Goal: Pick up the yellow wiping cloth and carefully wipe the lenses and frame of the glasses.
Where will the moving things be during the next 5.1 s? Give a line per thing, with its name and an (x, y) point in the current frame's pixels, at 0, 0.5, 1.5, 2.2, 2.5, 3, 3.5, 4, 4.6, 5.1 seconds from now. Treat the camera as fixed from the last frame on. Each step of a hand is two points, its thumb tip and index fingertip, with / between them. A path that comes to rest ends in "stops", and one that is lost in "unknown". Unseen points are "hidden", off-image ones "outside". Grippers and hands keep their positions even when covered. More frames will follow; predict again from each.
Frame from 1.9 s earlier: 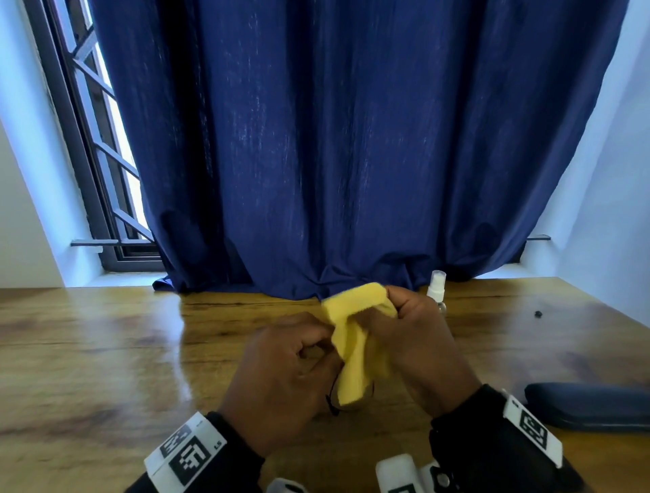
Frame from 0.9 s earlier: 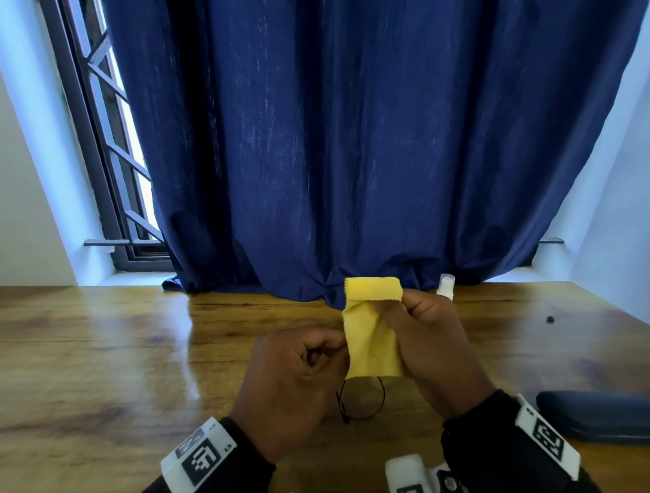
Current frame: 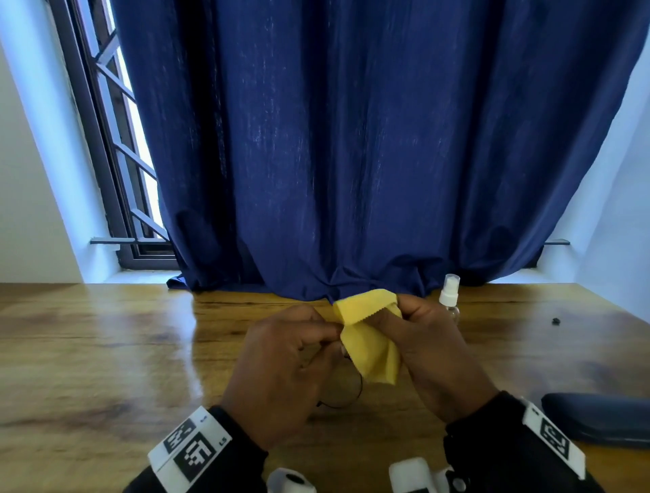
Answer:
yellow wiping cloth: (370, 333) (371, 336) (361, 337) (398, 312) (379, 325) (345, 351) (333, 366) (345, 365) (340, 364) (349, 352)
thin round-framed glasses: (345, 361) (328, 331) (331, 342) (340, 327) (308, 295) (314, 295) (325, 301) (327, 300) (331, 302) (325, 300)
left hand: (342, 344)/(357, 345) (325, 321)/(333, 321) (332, 333)/(346, 327) (326, 325)/(335, 323) (291, 299)/(299, 294) (297, 301)/(303, 293) (310, 309)/(317, 303) (324, 319)/(331, 318) (325, 321)/(332, 318) (319, 317)/(328, 322)
right hand: (370, 310)/(356, 309) (362, 320)/(351, 304) (343, 336)/(351, 295) (400, 286)/(389, 302) (380, 292)/(383, 291) (343, 325)/(334, 323) (321, 348)/(320, 336) (336, 320)/(341, 348) (331, 330)/(329, 334) (338, 328)/(341, 324)

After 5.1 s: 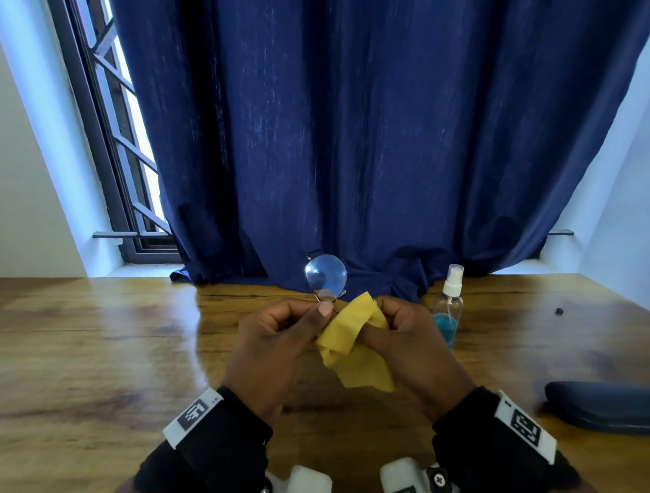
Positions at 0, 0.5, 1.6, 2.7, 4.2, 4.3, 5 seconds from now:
thin round-framed glasses: (329, 291) (332, 292) (321, 292) (328, 293) (327, 293) (326, 293) (308, 294)
left hand: (324, 307)/(332, 312) (331, 310)/(337, 304) (325, 305)/(334, 304) (326, 310)/(334, 304) (324, 304)/(330, 296) (322, 302)/(329, 293) (303, 296)/(316, 305)
right hand: (342, 318)/(345, 314) (358, 303)/(346, 320) (350, 309)/(346, 308) (340, 324)/(345, 320) (356, 320)/(335, 313) (352, 324)/(334, 317) (333, 336)/(333, 323)

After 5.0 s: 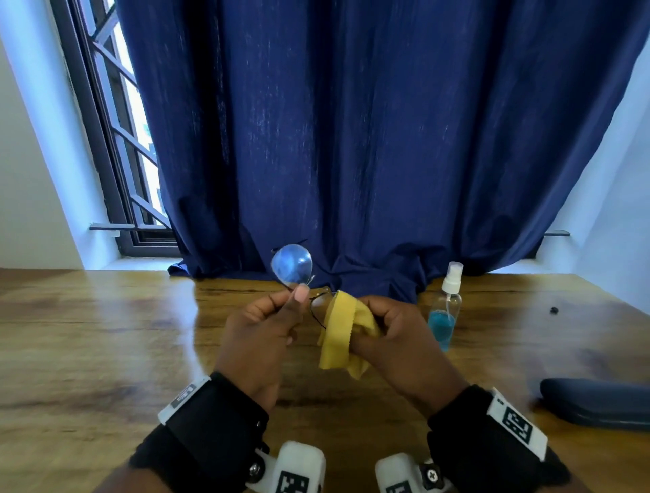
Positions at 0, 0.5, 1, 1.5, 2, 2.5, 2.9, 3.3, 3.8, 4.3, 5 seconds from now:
yellow wiping cloth: (345, 333) (349, 332) (366, 322) (400, 281) (365, 258) (407, 289) (377, 310) (367, 315) (395, 298) (366, 341) (402, 342)
thin round-framed glasses: (309, 289) (315, 290) (313, 287) (347, 295) (359, 324) (358, 310) (360, 326) (359, 328) (339, 307) (338, 300) (294, 277)
left hand: (305, 290)/(316, 299) (311, 294)/(322, 303) (307, 289)/(314, 296) (336, 298)/(343, 301) (358, 318)/(358, 320) (350, 311)/(351, 312) (354, 321)/(354, 324) (355, 321)/(353, 324) (330, 303)/(334, 307) (323, 296)/(331, 296) (277, 269)/(287, 275)
right hand: (333, 331)/(334, 318) (334, 323)/(329, 318) (357, 301)/(353, 307) (414, 263)/(401, 252) (373, 289)/(352, 267) (407, 268)/(399, 250) (388, 285)/(372, 249) (378, 291)/(367, 250) (409, 281)/(398, 237) (369, 302)/(357, 273) (388, 297)/(369, 283)

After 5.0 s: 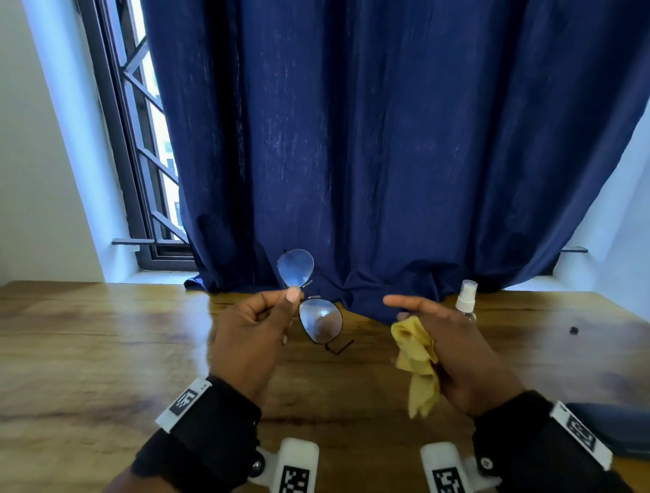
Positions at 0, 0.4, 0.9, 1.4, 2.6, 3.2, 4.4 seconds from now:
yellow wiping cloth: (417, 363) (370, 430) (370, 430) (371, 425) hidden hidden hidden
thin round-framed glasses: (309, 295) (304, 284) (334, 293) (362, 285) (329, 312) (322, 330) (319, 373)
left hand: (292, 287)/(302, 293) (292, 284)/(298, 286) (317, 305)/(326, 298) (362, 388)/(353, 351) (251, 272)/(276, 278) (268, 318)/(276, 306) (277, 389)/(269, 382)
right hand: (402, 315)/(382, 301) (342, 386)/(348, 404) (380, 319)/(359, 327) (419, 292)/(406, 296) (389, 289)/(384, 303) (373, 319)/(368, 319) (364, 378)/(364, 352)

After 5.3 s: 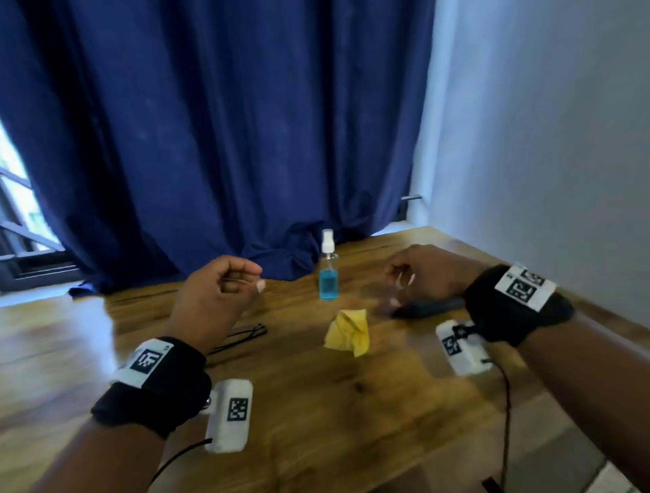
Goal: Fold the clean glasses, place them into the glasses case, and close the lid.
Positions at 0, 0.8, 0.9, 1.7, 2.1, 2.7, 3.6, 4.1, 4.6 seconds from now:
thin round-framed glasses: (240, 337) (240, 337) (240, 337) (240, 337) (240, 337) (209, 346) (232, 253) (215, 282) (212, 278)
dark blue glasses case: (432, 306) (256, 279) (231, 288) (240, 281) (246, 276) (169, 258) (222, 268) stops
left hand: (261, 285)/(256, 276) (184, 251)/(218, 272) (177, 257)/(218, 278) (221, 292)/(206, 257) (224, 302)/(183, 231) (165, 279)/(95, 236) (214, 288)/(149, 236) (222, 287)/(156, 234) (218, 285)/(156, 236)
right hand: (386, 306)/(377, 285) (265, 297)/(242, 253) (240, 295)/(217, 263) (241, 273)/(237, 255) (260, 236)/(273, 227) (214, 343)/(212, 333) (250, 253)/(249, 248) (232, 274)/(229, 272) (233, 265)/(224, 249)

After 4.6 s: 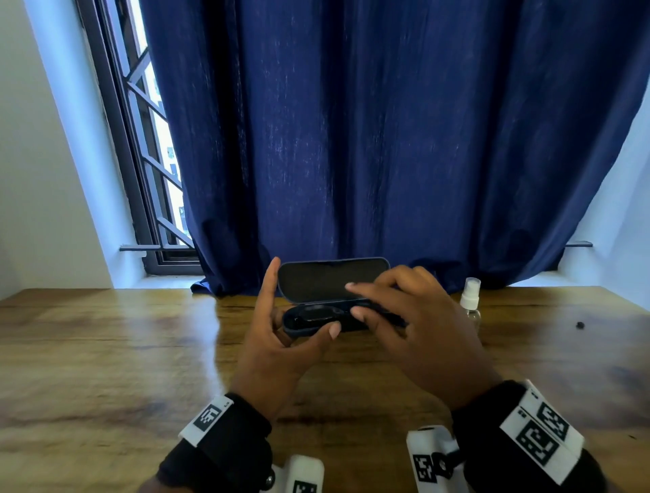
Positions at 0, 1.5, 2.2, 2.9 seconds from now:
dark blue glasses case: (336, 299) (342, 322) (377, 355) (376, 373)
left hand: (336, 331)/(281, 257) (321, 326)/(314, 306) (319, 329)/(317, 310) (309, 325)/(316, 312)
right hand: (360, 311)/(350, 285) (354, 334)/(352, 301) (386, 364)/(377, 335) (396, 397)/(391, 374)

